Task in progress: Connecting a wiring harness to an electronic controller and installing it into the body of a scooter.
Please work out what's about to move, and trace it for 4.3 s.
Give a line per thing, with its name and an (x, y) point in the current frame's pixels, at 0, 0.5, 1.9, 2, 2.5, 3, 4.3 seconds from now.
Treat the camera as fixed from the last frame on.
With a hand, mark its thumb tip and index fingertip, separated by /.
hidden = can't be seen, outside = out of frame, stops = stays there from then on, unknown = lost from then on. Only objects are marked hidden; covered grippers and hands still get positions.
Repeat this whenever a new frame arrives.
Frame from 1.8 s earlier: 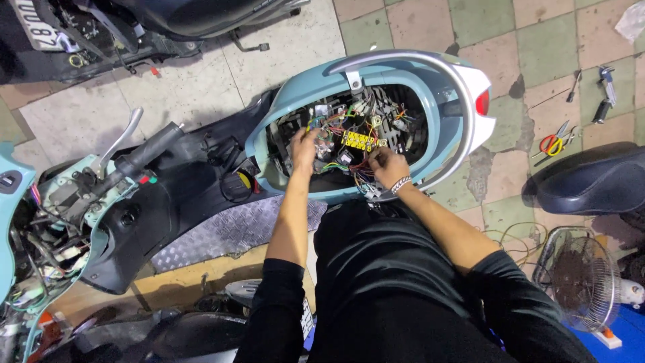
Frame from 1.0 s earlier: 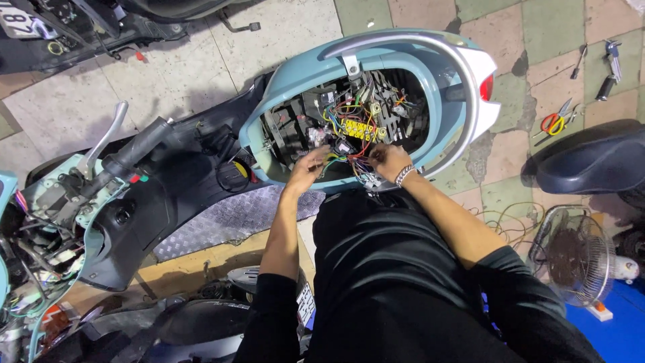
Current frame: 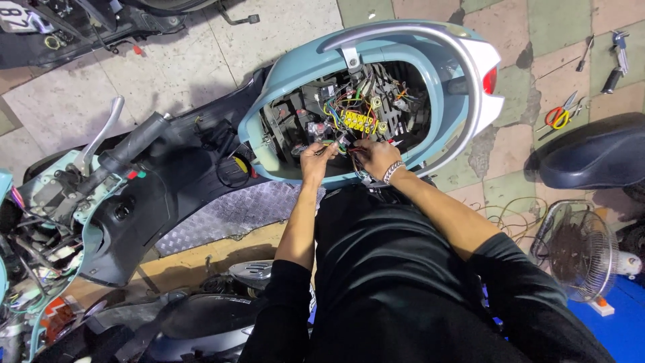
multicoloured wiring harness: (349, 144) (349, 145) (364, 139) stops
left hand: (338, 144)/(334, 143) (338, 148)/(337, 147) (362, 128)/(361, 131) (363, 126)/(362, 132) (365, 125)/(362, 133) (368, 123)/(363, 129) (365, 117)/(366, 128)
right hand: (356, 156)/(353, 145) (359, 152)/(364, 146) (369, 126)/(377, 129) (370, 125)/(375, 128) (372, 126)/(377, 127) (374, 123)/(378, 127) (369, 127)/(375, 130)

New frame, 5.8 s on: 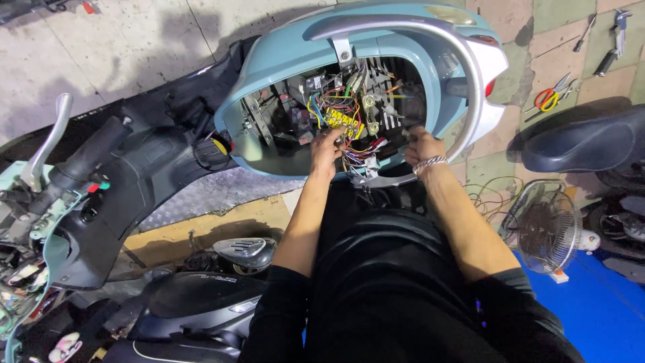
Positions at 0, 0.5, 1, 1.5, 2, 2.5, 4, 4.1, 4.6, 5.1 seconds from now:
multicoloured wiring harness: (353, 146) (352, 146) (347, 143) (333, 142) (338, 138) stops
wire bundle with white connectors: (395, 96) (395, 96) (395, 96) (395, 96) (397, 105) (393, 93) hidden hidden (378, 112) hidden
left hand: (346, 126)/(341, 133) (345, 125)/(344, 130) (341, 119)/(341, 122) (315, 139)/(308, 133) (419, 135)/(407, 128) (404, 111)/(385, 97) (415, 77)/(413, 84) (413, 84)/(416, 87) (332, 202)/(338, 200) (322, 339)/(324, 335)
right hand: (414, 129)/(413, 137) (423, 155)/(427, 161) (385, 147)/(386, 163) (394, 149)/(396, 151) (379, 167)/(394, 171) (380, 163)/(393, 169) (378, 160)/(388, 164) (379, 160)/(388, 164) (343, 218)/(336, 217) outside

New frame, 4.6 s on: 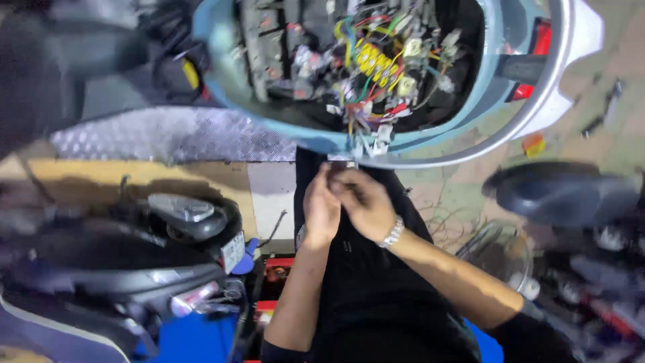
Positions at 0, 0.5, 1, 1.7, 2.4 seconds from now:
left hand: (327, 169)/(336, 169) (256, 342)/(260, 338) outside outside outside
right hand: (340, 190)/(332, 187) outside outside outside outside

